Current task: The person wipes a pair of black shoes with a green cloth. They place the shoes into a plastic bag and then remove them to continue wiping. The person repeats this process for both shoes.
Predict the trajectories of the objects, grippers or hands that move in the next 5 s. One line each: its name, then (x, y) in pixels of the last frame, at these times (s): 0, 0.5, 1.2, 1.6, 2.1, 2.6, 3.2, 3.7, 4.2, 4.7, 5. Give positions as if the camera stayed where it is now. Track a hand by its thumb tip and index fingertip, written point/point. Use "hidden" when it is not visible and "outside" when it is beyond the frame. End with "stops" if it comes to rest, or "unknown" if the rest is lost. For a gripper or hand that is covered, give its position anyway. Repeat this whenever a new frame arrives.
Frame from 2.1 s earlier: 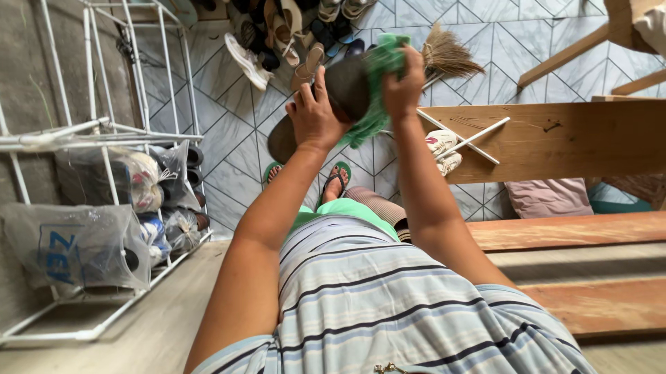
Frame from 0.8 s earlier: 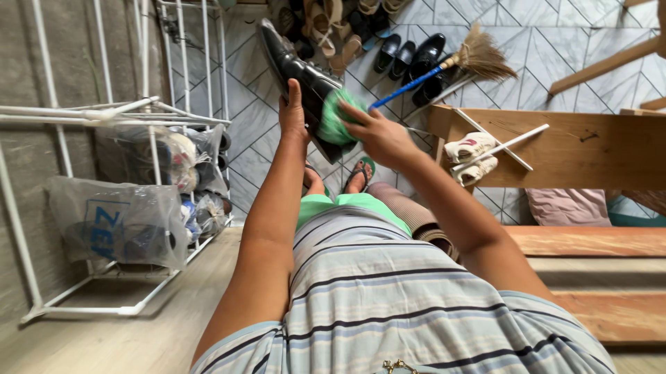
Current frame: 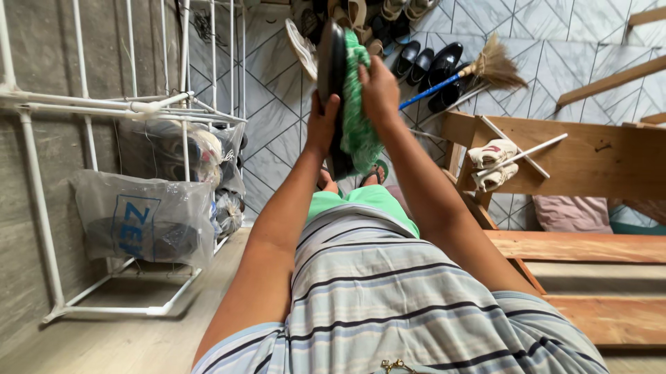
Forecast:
green patterned cloth: (357, 104) (338, 115) (347, 79) (399, 85) (355, 76) (355, 123) (357, 136) (356, 167) (280, 195) (261, 187) (246, 180)
black lace-up dress shoe: (332, 96) (292, 75) (297, 91) (290, 94) (308, 103) (242, 85) (262, 115) (269, 180) (221, 193) (204, 187) (197, 187)
clear plastic bag with blue lettering: (144, 220) (144, 220) (144, 220) (144, 220) (144, 220) (144, 220) (144, 220) (144, 220) (134, 186) (114, 209) (116, 213)
left hand: (334, 97)/(324, 84) (265, 66)/(276, 79) (295, 78)/(321, 63) (263, 100)/(286, 87) (281, 108)/(308, 93) (286, 94)/(219, 111) (256, 122)/(263, 107) (202, 200)/(183, 175) (187, 191)/(186, 191) (169, 199)/(159, 199) (170, 198)/(160, 196)
right hand: (357, 64)/(368, 54) (358, 128)/(347, 113) (345, 113)/(334, 110) (416, 68)/(417, 60) (360, 58)/(352, 52) (343, 119)/(336, 82) (337, 141)/(322, 112) (343, 176)/(333, 159) (282, 210)/(272, 200) (260, 208)/(249, 200) (254, 204)/(238, 201)

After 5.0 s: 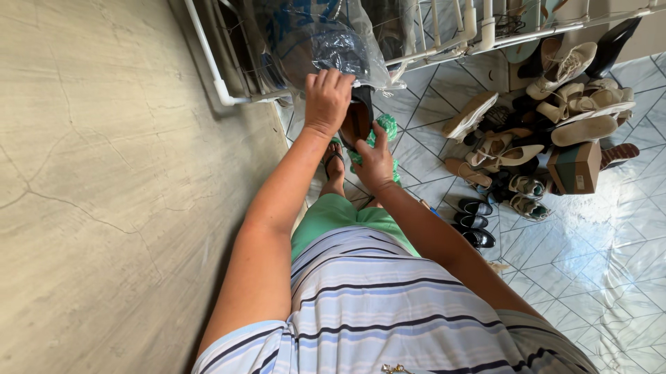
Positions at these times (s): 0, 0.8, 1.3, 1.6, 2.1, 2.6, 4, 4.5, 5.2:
green patterned cloth: (382, 143) (384, 62) (380, 144) (390, 120) (369, 92) (375, 109) (337, 130) (331, 136) (348, 166)
black lace-up dress shoe: (356, 104) (340, 23) (332, 38) (332, 38) (318, 36) (342, 24) (255, 41) stops
clear plastic bag with blue lettering: (325, 42) outside (307, 29) (299, 35) (289, 35) (318, 19) (256, 48) (255, 50) (232, 45)
left hand: (348, 86)/(353, 77) (364, 85)/(365, 84) (299, 86)/(278, 95) (310, 84)/(285, 92) (305, 99)/(277, 89) (322, 75)/(311, 76) (267, 117)/(255, 122) (252, 130)/(238, 131) (320, 126)/(293, 90)
right hand: (355, 161)/(357, 146) (351, 69)/(364, 46) (386, 105)/(389, 102) (361, 75)/(384, 60) (357, 67)/(372, 60) (359, 62)/(371, 61) (331, 105)/(339, 104) (330, 104)/(345, 92) (360, 138)/(366, 137)

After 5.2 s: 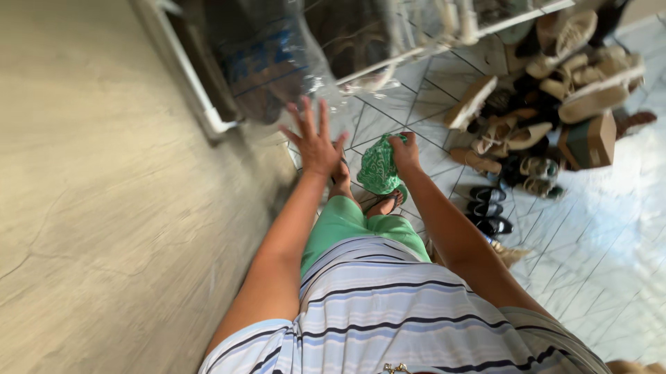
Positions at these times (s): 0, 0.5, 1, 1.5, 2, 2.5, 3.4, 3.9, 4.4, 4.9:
green patterned cloth: (380, 166) (380, 188) (442, 208) (485, 284) (431, 258) (432, 232) (462, 238) (444, 225) (449, 233) (430, 243)
straw broom with blue handle: (484, 244) (484, 244) (484, 244) (484, 244) (484, 244) (455, 230) (470, 269) (450, 311) (440, 318) (440, 318)
left hand: (350, 132)/(321, 99) (371, 193)/(372, 177) (424, 228)/(436, 202) (462, 306)/(473, 290) (437, 242)/(442, 236) (417, 218)/(425, 209) (468, 297)/(460, 295) (469, 326)/(456, 315) (462, 299)/(455, 295) (444, 229)/(458, 226)
right hand: (391, 137)/(397, 134) (403, 178)/(397, 172) (449, 224)/(446, 208) (479, 293)/(475, 281) (430, 263)/(436, 266) (429, 233)/(440, 240) (452, 241)/(460, 245) (439, 229)/(446, 231) (439, 237)/(446, 240) (428, 252)/(432, 247)

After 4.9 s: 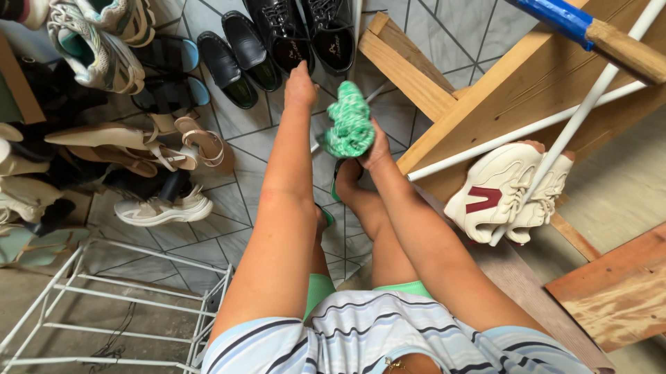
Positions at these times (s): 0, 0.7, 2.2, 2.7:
green patterned cloth: (349, 123) (341, 267) (290, 322) outside
black lace-up dress shoe: (281, 29) (282, 208) outside outside
left hand: (318, 85)/(304, 55) (288, 225)/(280, 244) outside outside
right hand: (368, 119)/(357, 111) (348, 305)/(360, 246) (273, 331)/(267, 301) outside

